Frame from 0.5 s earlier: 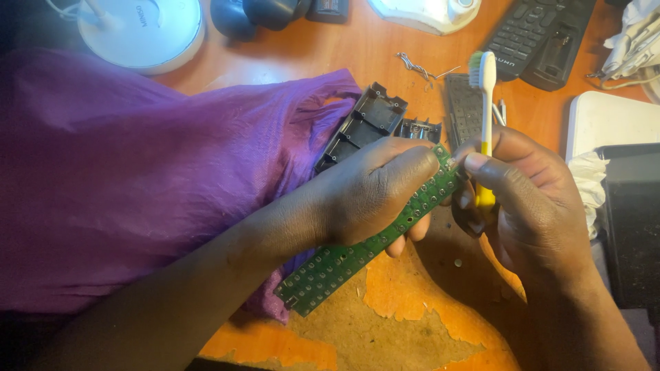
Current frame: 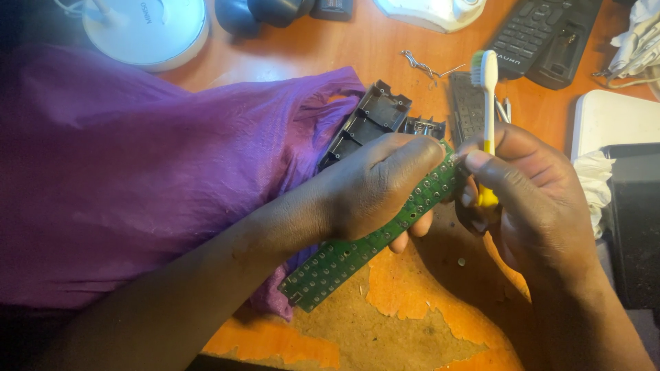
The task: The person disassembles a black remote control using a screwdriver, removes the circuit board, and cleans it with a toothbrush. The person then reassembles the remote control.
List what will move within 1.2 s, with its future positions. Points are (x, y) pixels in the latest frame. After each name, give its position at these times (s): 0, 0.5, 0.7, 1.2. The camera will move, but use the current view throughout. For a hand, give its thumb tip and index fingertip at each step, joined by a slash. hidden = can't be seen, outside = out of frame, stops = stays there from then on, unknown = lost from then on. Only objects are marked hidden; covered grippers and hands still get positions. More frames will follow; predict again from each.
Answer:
green circuit board: (378, 232) (405, 209) (419, 198) (428, 191)
white and yellow toothbrush: (489, 128) (526, 109) (543, 103) (556, 96)
right hand: (474, 157)/(464, 168) (499, 136)/(498, 153) (512, 128)/(511, 142) (525, 120)/(524, 139)

